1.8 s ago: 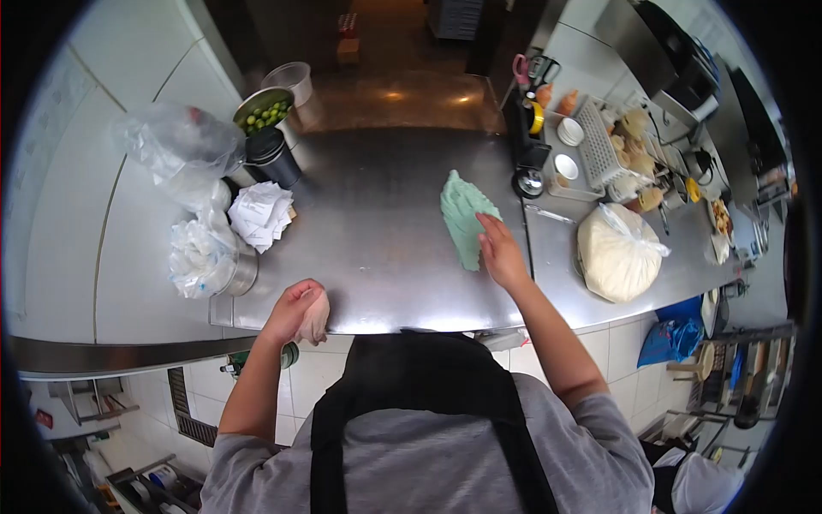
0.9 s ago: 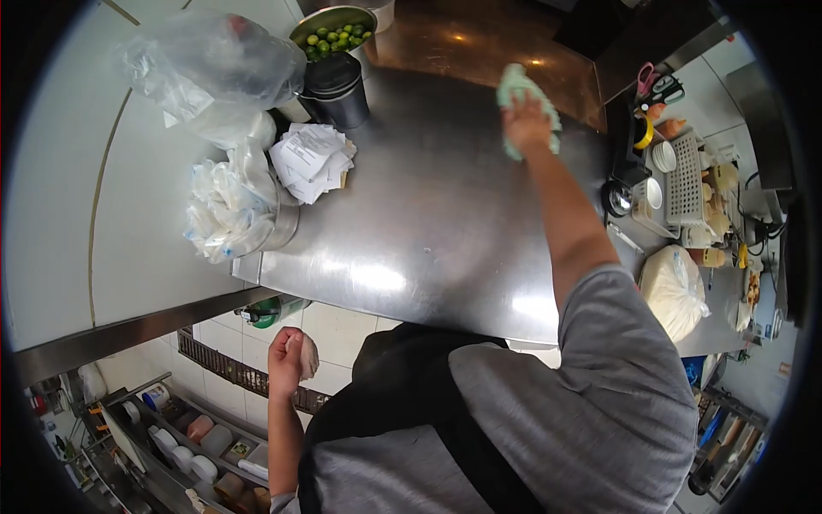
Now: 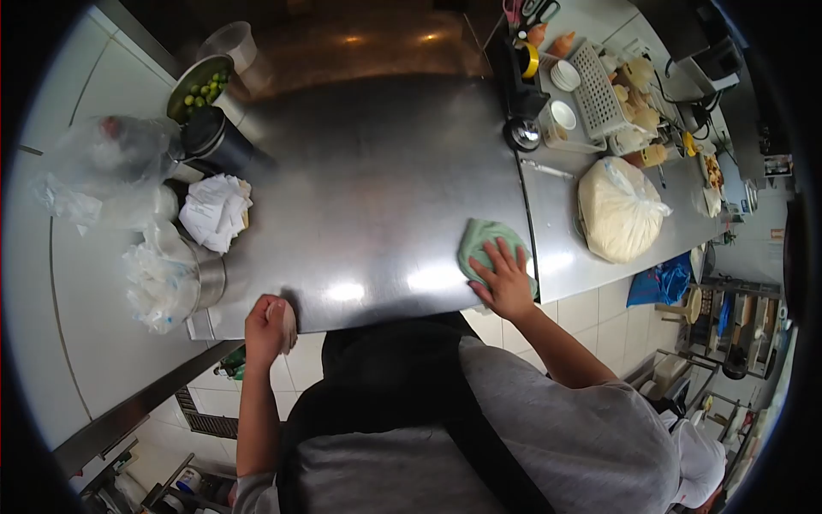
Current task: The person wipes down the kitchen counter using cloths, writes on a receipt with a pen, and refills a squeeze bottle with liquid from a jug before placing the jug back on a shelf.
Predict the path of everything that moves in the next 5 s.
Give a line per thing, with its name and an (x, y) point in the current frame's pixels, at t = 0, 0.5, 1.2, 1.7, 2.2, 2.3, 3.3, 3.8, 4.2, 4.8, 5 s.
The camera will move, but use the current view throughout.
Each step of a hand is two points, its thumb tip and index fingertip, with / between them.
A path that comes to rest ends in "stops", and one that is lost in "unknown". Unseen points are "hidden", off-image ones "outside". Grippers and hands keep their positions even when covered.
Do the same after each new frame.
green cloth: (493, 254) (318, 100) (457, 51) (489, 188) (522, 315) (508, 290) (366, 267) (241, 315) (286, 296) (442, 272) (469, 276)
pink cloth: (286, 326) (286, 313) (288, 320) (290, 333) (286, 344) (280, 360) (259, 423) (265, 468) (264, 464) (287, 401) (347, 365)
left hand: (281, 301)/(282, 306) (303, 310)/(281, 315) (301, 312)/(279, 315) (301, 317)/(282, 317) (295, 328)/(281, 324) (281, 339)/(273, 337) (239, 426)/(246, 417) (251, 471)/(254, 465) (245, 467)/(249, 460) (264, 375)/(273, 378) (309, 339)/(320, 336)
right hand: (474, 282)/(473, 255) (293, 101)/(286, 86) (439, 36)/(454, 26) (470, 187)/(498, 170) (531, 319)/(542, 298) (511, 296)/(524, 271) (339, 297)/(325, 261) (231, 346)/(208, 338) (264, 335)/(246, 301) (438, 308)/(442, 288) (508, 287)/(502, 274)

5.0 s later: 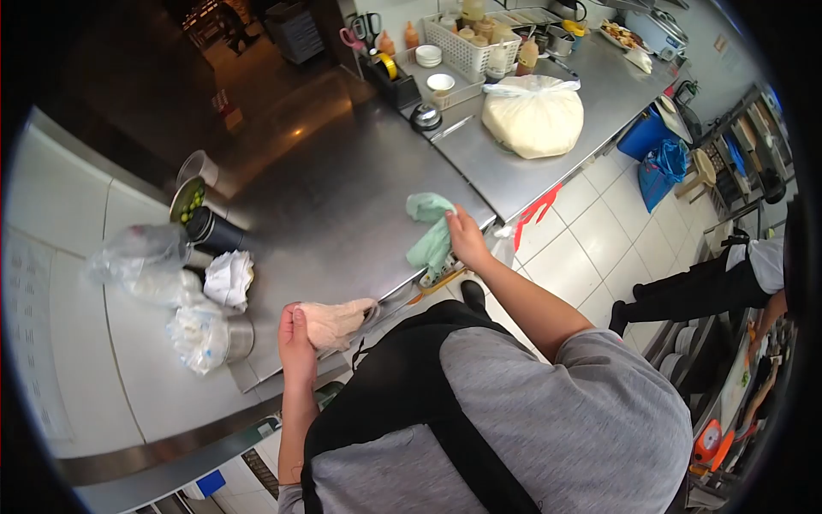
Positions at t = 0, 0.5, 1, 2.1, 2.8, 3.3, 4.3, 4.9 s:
green cloth: (432, 235) (464, 183) (464, 183) (464, 183) (491, 190) (610, 158) (592, 133) (605, 125)
pink cloth: (334, 323) (392, 240) (385, 235) hidden (386, 227) stops
large tied plastic bag of pale food: (533, 116) (533, 116) (533, 116) (533, 116) (533, 116) (538, 112) (476, 132) (263, 287)
left hand: (296, 308)/(307, 307) (376, 230)/(357, 211) (407, 225)/(372, 205) unknown
right hand: (445, 214)/(441, 211) (468, 118)/(465, 116) (413, 32)/(410, 30) (440, 90)/(436, 85) (508, 176)/(502, 173) (627, 143)/(615, 142) (601, 120)/(594, 123) (607, 109)/(604, 111)

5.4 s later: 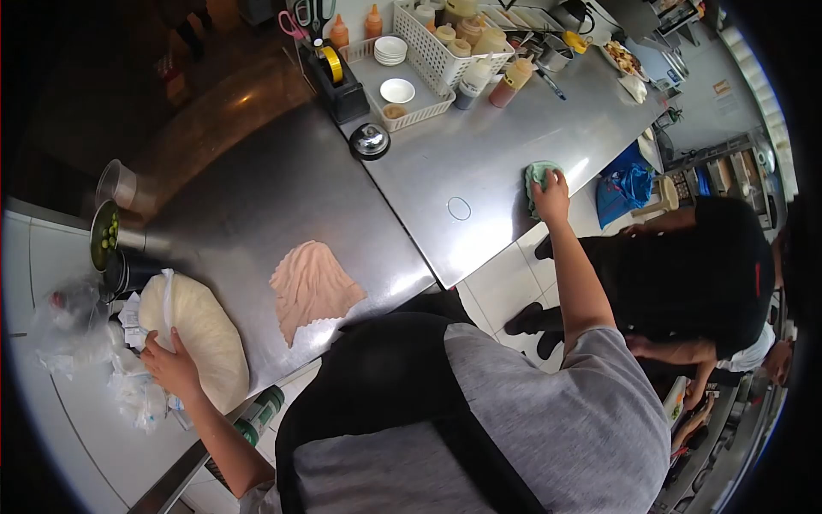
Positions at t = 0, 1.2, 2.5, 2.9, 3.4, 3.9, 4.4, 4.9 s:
green cloth: (539, 184) (447, 276) (457, 182) (537, 115) (536, 146) (532, 186) (540, 160) (599, 145)
squeeze bottle with reddish-brown sauce: (511, 82) (511, 82) (511, 82) (511, 82) (512, 119) (509, 100) (507, 80) (507, 80)
left hand: (168, 331)/(157, 334) (356, 375)/(355, 375) (390, 347)/(394, 342) (530, 124)/(504, 99) (526, 120)/(517, 117) (523, 109)/(510, 100) (548, 125)/(530, 108) (560, 107)/(567, 99)
right hand: (534, 180)/(549, 171) (452, 283)/(446, 278) (457, 198)/(454, 168) (534, 107)/(545, 93) unknown

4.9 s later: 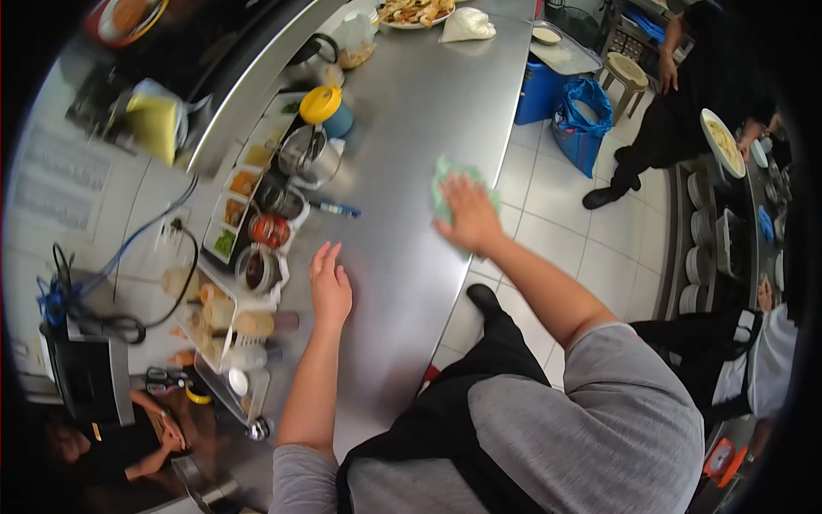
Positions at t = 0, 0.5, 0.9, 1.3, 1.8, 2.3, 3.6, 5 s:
green cloth: (462, 194) (426, 59) (386, 70) (468, 59) (350, 208) (457, 187) (357, 204) (443, 70)
blue pen: (334, 207) (337, 209) (360, 224) (372, 286) (363, 407) (369, 455) (378, 491) (399, 284)
left hand: (339, 269)/(340, 245) (336, 219)/(339, 201) (356, 230)/(352, 216) (372, 297)/(366, 286) (371, 416)/(360, 411) (377, 461)/(362, 456) (386, 495)/(374, 494) (405, 294)/(393, 286)
right hand: (437, 221)/(445, 181) (405, 52)/(415, 44) (368, 76)/(365, 67) (455, 60)/(456, 48) (338, 231)/(324, 210) (458, 208)/(444, 185) (341, 212)/(338, 191) (420, 72)/(430, 57)

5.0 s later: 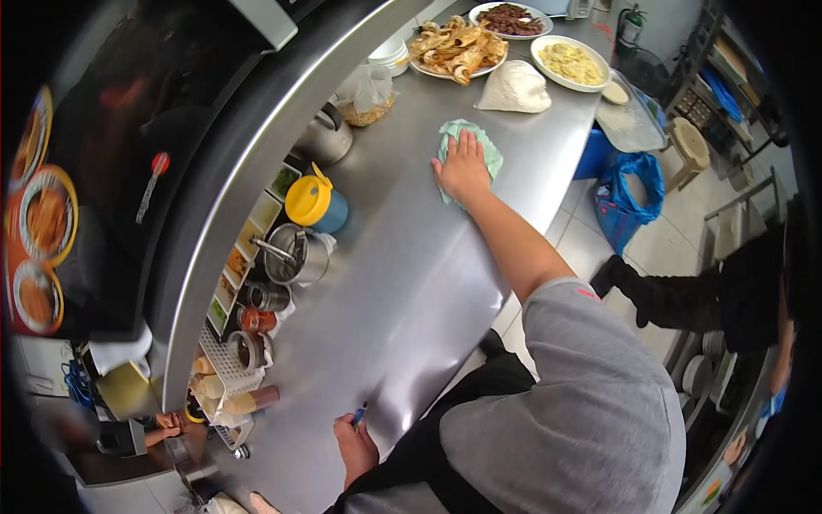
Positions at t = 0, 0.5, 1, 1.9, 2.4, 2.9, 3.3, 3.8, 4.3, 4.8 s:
green cloth: (469, 159) (405, 155) (575, 121) (408, 420) (351, 429) (300, 414) (287, 467) (403, 375) (401, 379) (302, 453)
blue pen: (358, 415) (364, 407) (372, 376) outside outside outside (267, 470) (261, 424) (258, 431) (258, 431)
left hand: (361, 425)/(351, 418) (368, 415)/(359, 409) (377, 384)/(368, 374) outside outside outside (264, 480)/(259, 476) (261, 438)/(253, 430) (260, 478)/(248, 472) (283, 505)/(270, 499)
right hand: (438, 160)/(456, 136) (396, 173)/(390, 154) (565, 115)/(577, 103) (404, 403)/(409, 401) (328, 435)/(326, 405) (306, 425)/(288, 408) (291, 479)/(276, 471) (392, 383)/(397, 359) (396, 384)/(393, 360) (304, 465)/(288, 451)

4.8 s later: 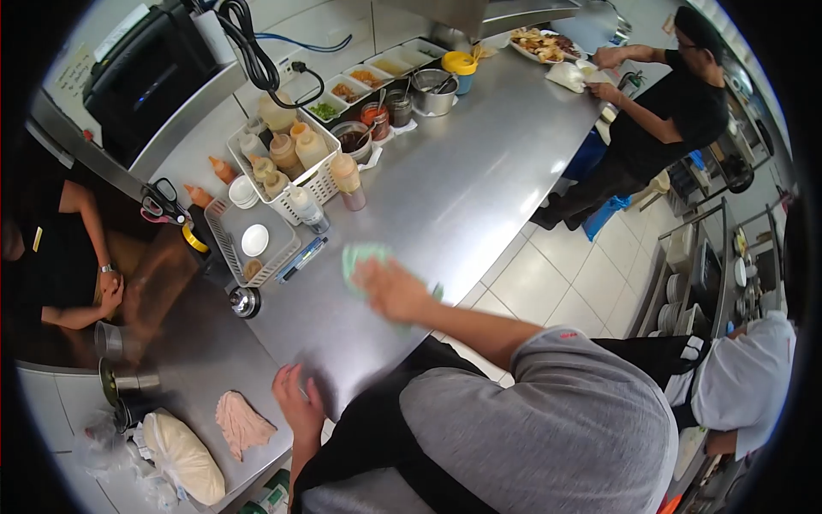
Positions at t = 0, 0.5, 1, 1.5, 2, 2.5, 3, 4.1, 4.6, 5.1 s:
green cloth: (379, 276) (397, 399) (488, 404) (545, 405) (473, 387) (428, 391) (364, 375) (345, 431) stops
pink cloth: (243, 423) (243, 423) (243, 423) (243, 423) (243, 423) (243, 423) (243, 423) (424, 402) (335, 334) (357, 356)
left hand: (311, 383)/(296, 366) (403, 408)/(402, 387) (439, 398)/(449, 393) (508, 426)/(505, 401) (434, 426)/(426, 390) (387, 417)/(386, 397) (286, 392)/(291, 386) (350, 458)/(343, 452) (286, 435)/(282, 425) (332, 426)/(330, 415)
right hand: (371, 301)/(356, 275) (405, 402)/(393, 393) (519, 367)/(493, 375) (583, 365)/(579, 363) (517, 371)/(510, 344) (486, 374)/(483, 354) (411, 306)/(411, 293) (451, 411)/(446, 405) (429, 319)/(419, 313) (432, 342)/(423, 341)

